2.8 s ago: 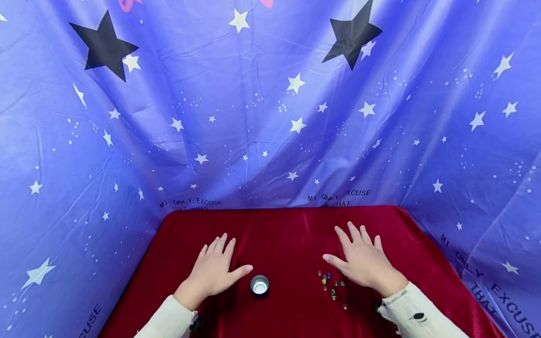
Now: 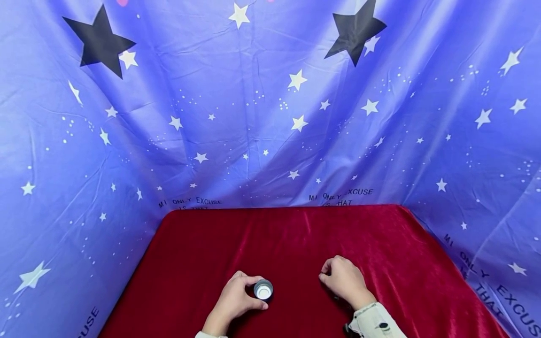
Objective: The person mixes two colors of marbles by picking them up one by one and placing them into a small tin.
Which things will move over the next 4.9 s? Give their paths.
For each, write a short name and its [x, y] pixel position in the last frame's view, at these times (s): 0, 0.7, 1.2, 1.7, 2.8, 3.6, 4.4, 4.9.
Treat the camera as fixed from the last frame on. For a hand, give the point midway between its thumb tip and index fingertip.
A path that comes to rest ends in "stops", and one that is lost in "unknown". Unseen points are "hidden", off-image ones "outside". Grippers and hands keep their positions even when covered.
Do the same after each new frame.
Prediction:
clear amber glass marble: [320, 273] [316, 272] [309, 271] [300, 273] [281, 280] [273, 285] [269, 285] [267, 288]
right hand: [330, 277] [325, 274] [319, 275] [309, 276] [289, 283] [281, 287] [278, 289] [275, 291]

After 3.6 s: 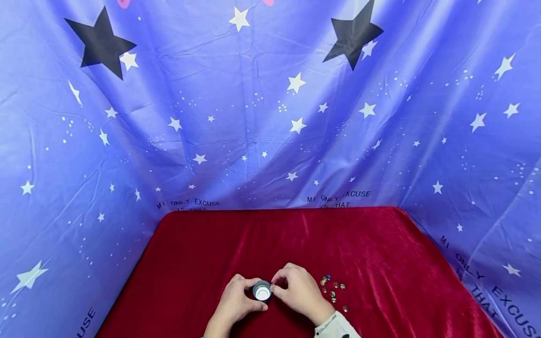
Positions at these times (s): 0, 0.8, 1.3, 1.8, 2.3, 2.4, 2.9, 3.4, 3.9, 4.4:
right hand: [279, 288] [276, 290] [273, 292] [273, 292] [274, 292] [274, 292] [281, 289] [294, 288] [306, 286] [322, 287]

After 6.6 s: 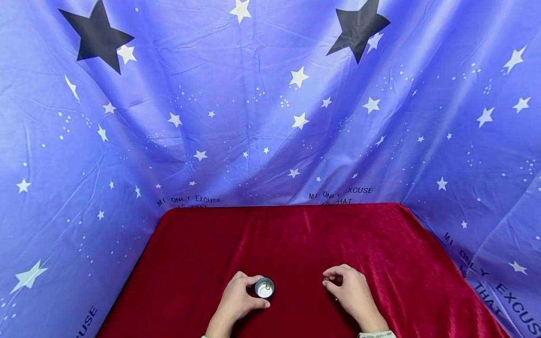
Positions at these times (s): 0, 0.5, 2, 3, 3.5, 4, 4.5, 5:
clear amber glass marble: [325, 278] [319, 271] [290, 264] [277, 275] [272, 278] [269, 281] stops
right hand: [332, 280] [325, 273] [296, 267] [283, 277] [279, 281] [276, 284] [275, 286] [273, 288]

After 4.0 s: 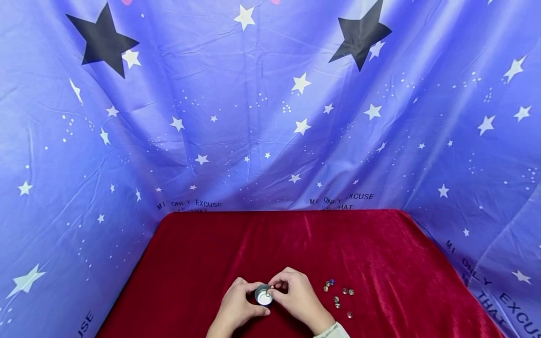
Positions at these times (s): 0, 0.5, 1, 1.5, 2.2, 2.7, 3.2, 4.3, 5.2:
clear amber glass marble: [270, 287] [268, 290] [267, 291] [262, 296] stops
right hand: [277, 290] [275, 292] [274, 294] [274, 294] [277, 293] [285, 292] [297, 288] [332, 279] [336, 284]

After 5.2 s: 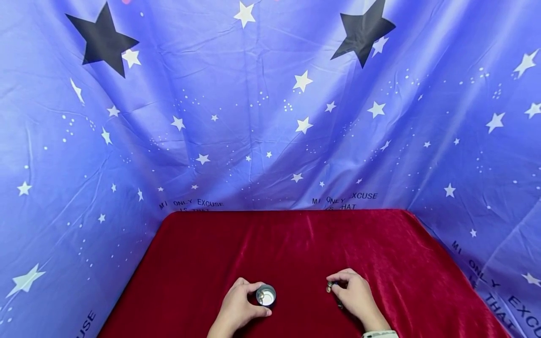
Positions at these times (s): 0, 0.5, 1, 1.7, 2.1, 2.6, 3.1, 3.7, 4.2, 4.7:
clear amber glass marble: [330, 284] [329, 283] [329, 282] [330, 278] [329, 275] [322, 272] [311, 272] [298, 279] [289, 283] [283, 284]
right hand: [338, 285] [336, 286] [337, 285] [337, 280] [337, 278] [330, 274] [319, 275] [305, 281] [297, 284] [291, 287]

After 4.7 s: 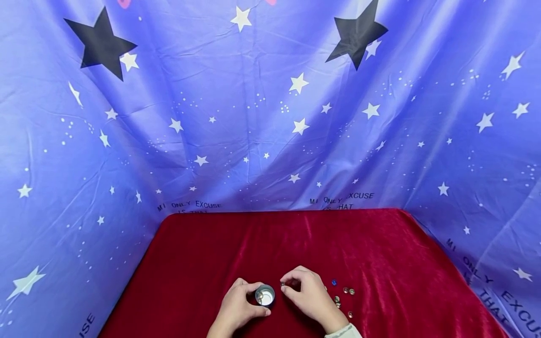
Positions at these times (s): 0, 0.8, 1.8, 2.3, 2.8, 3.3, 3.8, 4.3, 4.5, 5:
clear amber glass marble: [281, 284] [272, 289] [265, 291] [265, 298] stops
right hand: [289, 286] [278, 292] [272, 295] [272, 294] [277, 293] [286, 294] [297, 292] [310, 288] [314, 287] [324, 286]

